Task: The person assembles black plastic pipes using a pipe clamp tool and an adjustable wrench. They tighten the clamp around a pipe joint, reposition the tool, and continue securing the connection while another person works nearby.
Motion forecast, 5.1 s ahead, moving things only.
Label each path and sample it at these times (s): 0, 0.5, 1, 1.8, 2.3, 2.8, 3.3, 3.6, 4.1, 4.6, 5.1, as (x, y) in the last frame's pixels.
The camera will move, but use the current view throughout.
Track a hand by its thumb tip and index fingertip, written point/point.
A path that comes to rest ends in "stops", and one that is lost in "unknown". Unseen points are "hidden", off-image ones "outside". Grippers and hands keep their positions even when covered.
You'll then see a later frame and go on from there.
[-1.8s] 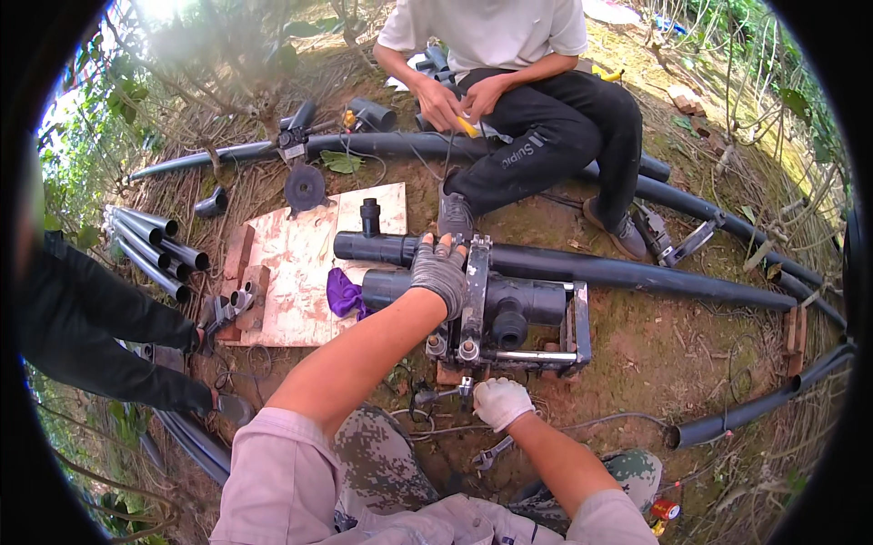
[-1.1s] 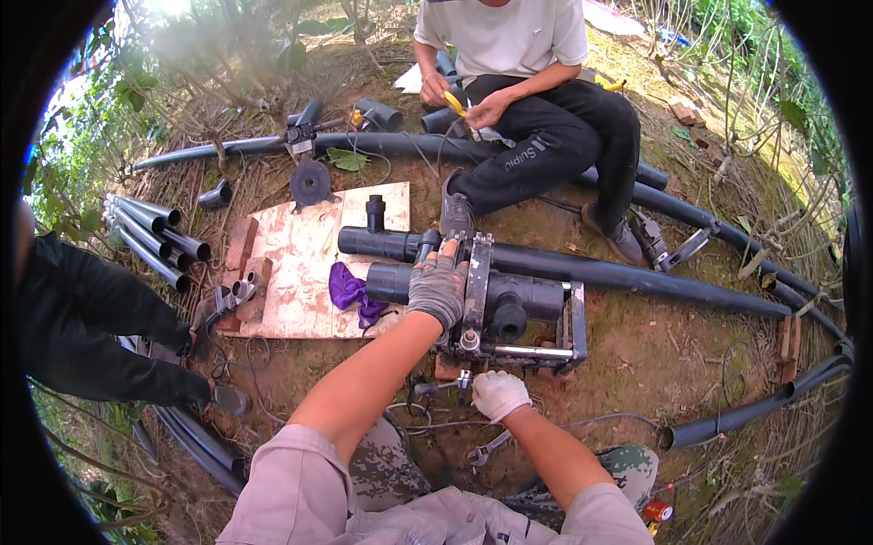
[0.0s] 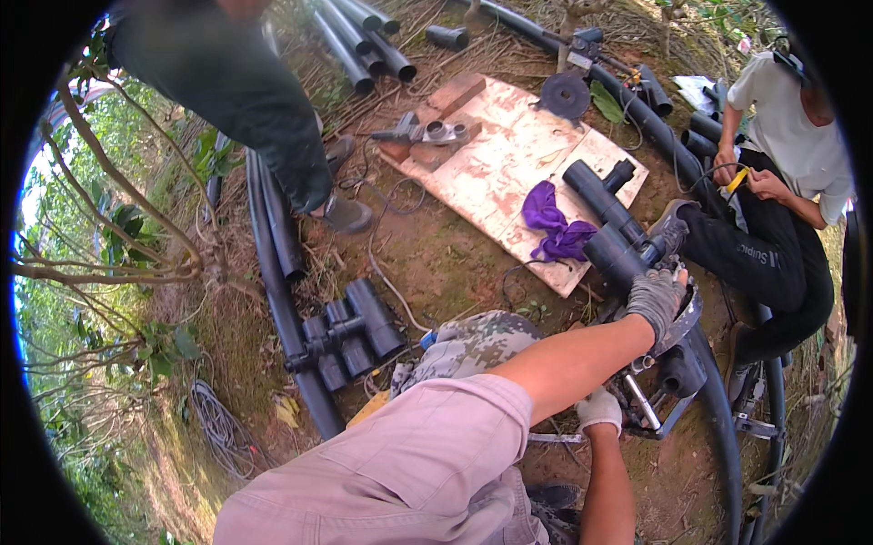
silver adjustable wrench: (548, 439) (548, 439) (548, 439) (548, 439) (553, 437) (542, 440) (553, 441) (562, 442) (581, 444) (577, 393) (572, 357)
left hand: (666, 321)/(677, 265) (690, 318)/(687, 269) (691, 312)/(688, 275) (661, 324)/(678, 271) (665, 299)/(676, 261) (664, 322)/(678, 270) (685, 320)/(684, 274) (690, 313)/(685, 279) (669, 311)/(688, 278) (657, 310)/(659, 299) (660, 302)/(689, 278)
right hand: (580, 398)/(590, 397) (592, 410)/(604, 389) (593, 416)/(604, 396) (578, 401)/(589, 401) (530, 456)/(536, 443) (535, 446)/(535, 443) (532, 429)/(535, 417) (520, 460)/(520, 449) (561, 445)/(576, 433) (616, 374)/(603, 372) (611, 356)/(601, 350)

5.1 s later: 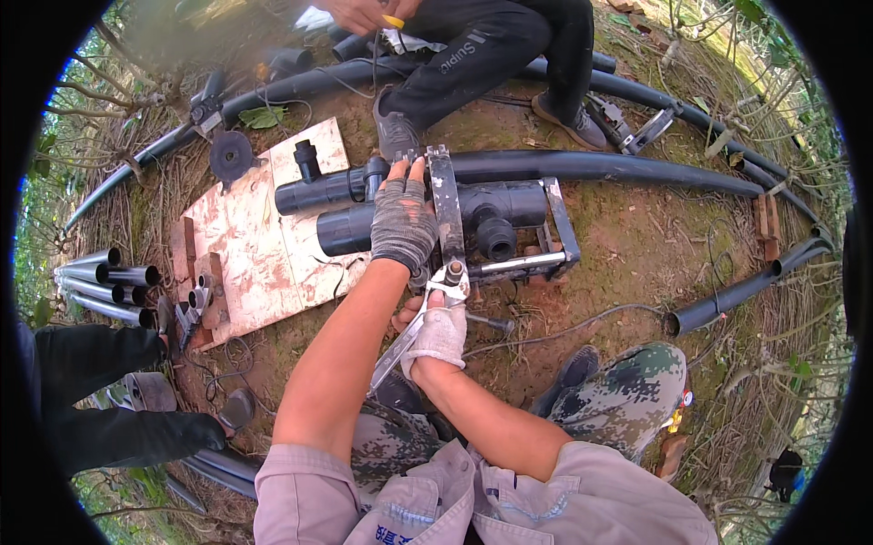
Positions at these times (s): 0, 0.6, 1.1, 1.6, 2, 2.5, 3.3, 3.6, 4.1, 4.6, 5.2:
silver adjustable wrench: (412, 334) (413, 317) (418, 317) (423, 322) (500, 320) (500, 334) (439, 324) (431, 323) (502, 315) (514, 316) (491, 327)
left hand: (425, 204)/(420, 159) (425, 202)/(412, 163) (466, 214)/(437, 159) (458, 218)/(451, 167) (465, 213)/(452, 163) (471, 207)/(454, 163) (473, 207)/(455, 158) (474, 203)/(454, 159) (469, 215)/(456, 173) (473, 210)/(458, 168) (477, 209)/(465, 170)
right hand: (439, 291)/(428, 297) (442, 282)/(419, 291) (387, 323)/(367, 325) (397, 342)/(383, 367) (498, 356)/(510, 364) (504, 376)/(502, 386) (408, 353)/(410, 360) (397, 347)/(400, 352) (504, 358)/(514, 359) (523, 346)/(528, 355) (482, 353)/(494, 361)

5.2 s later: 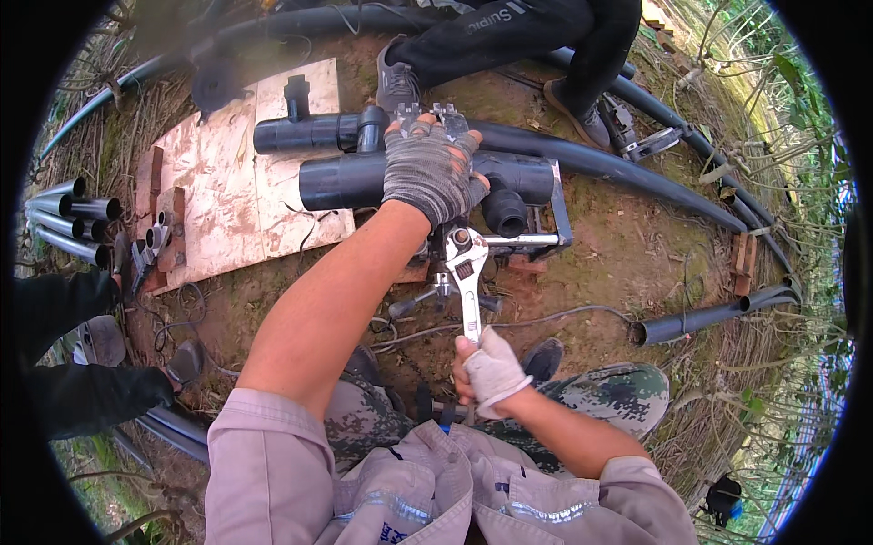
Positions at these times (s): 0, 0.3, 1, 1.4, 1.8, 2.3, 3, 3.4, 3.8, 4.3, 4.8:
silver adjustable wrench: (471, 308) (507, 290) (455, 307) (513, 312) (430, 306) (505, 282) (412, 330) (376, 319) (388, 292) (387, 292) (381, 311)
right hand: (459, 335)/(469, 344) (514, 328)/(525, 333) (444, 331)/(450, 344) (515, 343)/(518, 351) (410, 332)/(412, 342) (510, 290)/(508, 293) (404, 306)/(399, 314) (379, 285)/(371, 290) (372, 275)/(365, 280) (364, 276)/(369, 263) (371, 275)/(370, 289)

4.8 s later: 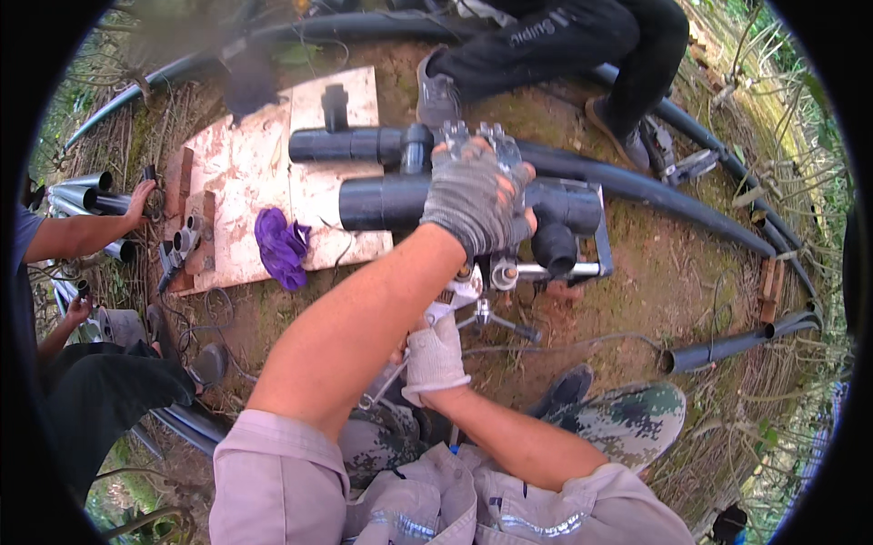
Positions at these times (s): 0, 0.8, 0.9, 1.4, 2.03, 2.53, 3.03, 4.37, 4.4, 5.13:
silver adjustable wrench: (420, 341) (512, 327) (519, 331) (432, 352) (519, 335) (421, 339) (510, 346) (428, 343) (434, 345) (500, 347)
right hand: (411, 303)/(410, 317) (479, 321)/(492, 333) (491, 318)/(499, 338) (432, 316)/(420, 333) (482, 320)/(489, 335) (420, 312)/(410, 325) (475, 329)/(481, 346) (423, 314)/(421, 325) (432, 317)/(433, 328) (477, 337)/(480, 336)

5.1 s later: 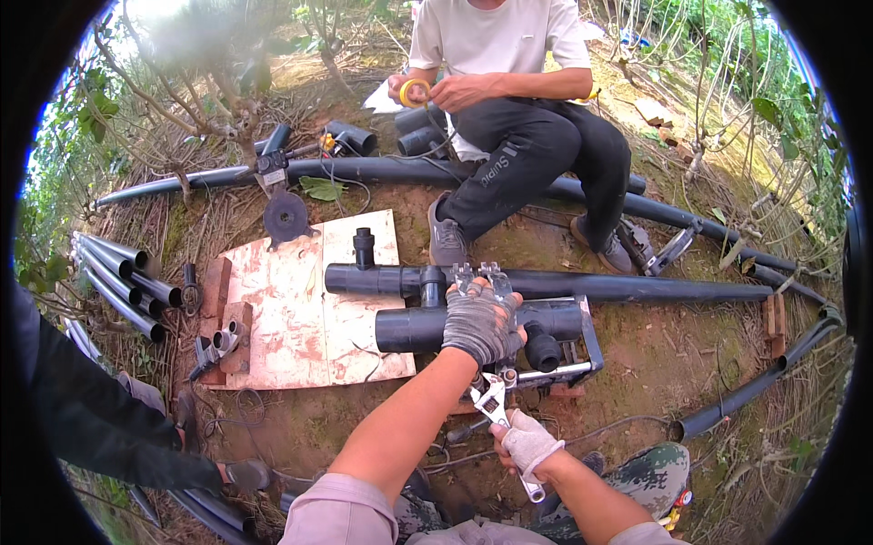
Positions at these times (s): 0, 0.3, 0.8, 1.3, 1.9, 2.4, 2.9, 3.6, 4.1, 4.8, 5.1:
silver adjustable wrench: (509, 436) (473, 447) (430, 443) (393, 394) (527, 404) (500, 445) (451, 435) (429, 437) (513, 432) (462, 479) (463, 476)
left hand: (519, 335)/(514, 302) (515, 332)/(509, 298) (514, 330)/(508, 297) (512, 333)/(505, 299) (516, 333)/(508, 301) (524, 334)/(517, 300) (518, 333)/(511, 300) (513, 333)/(506, 298) (511, 330)/(504, 298) (460, 390)/(469, 377) (463, 386)/(474, 375)
right hand: (489, 430)/(491, 430) (465, 435)/(468, 438) (437, 416)/(433, 425) (392, 394)/(386, 393) (502, 407)/(509, 404) (487, 429)/(484, 435) (444, 415)/(442, 418) (438, 410)/(435, 417) (482, 422)/(486, 415) (449, 479)/(460, 476) (451, 480)/(462, 476)

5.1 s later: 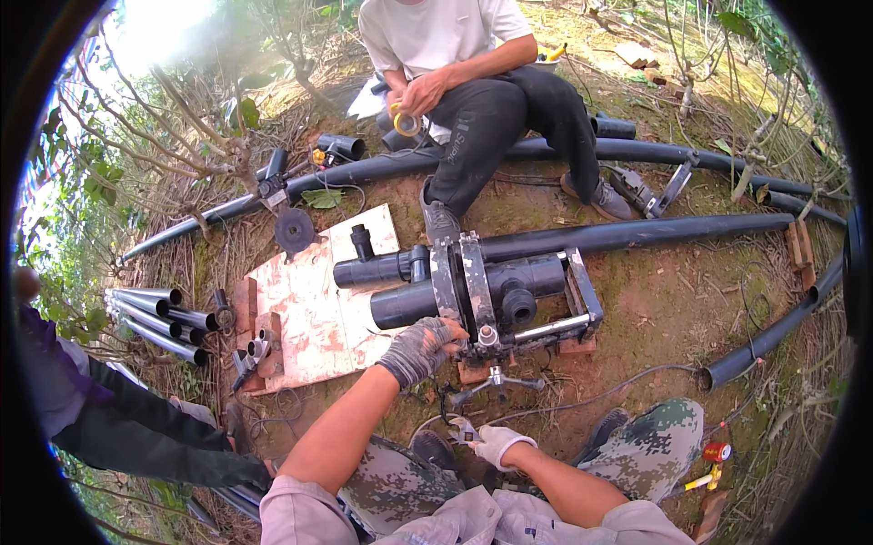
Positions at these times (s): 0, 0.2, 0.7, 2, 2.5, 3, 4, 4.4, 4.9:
silver adjustable wrench: (484, 443) (485, 441) (518, 435) (534, 440) stops
left hand: (456, 350)/(465, 337) (459, 350)/(465, 338) (476, 337)/(466, 324) (486, 335)/(469, 323) (488, 334)/(479, 319) (485, 341)/(468, 331) (464, 350)/(466, 333) (458, 352)/(466, 337) (466, 353)/(461, 331)
right hand: (468, 446)/(483, 442) (471, 446)/(485, 443) (497, 444)/(511, 437) (507, 445)/(517, 428) (551, 388)/(552, 364) (528, 330)/(536, 315) (506, 331)/(514, 317) (483, 347)/(498, 325) (486, 344)/(496, 329)

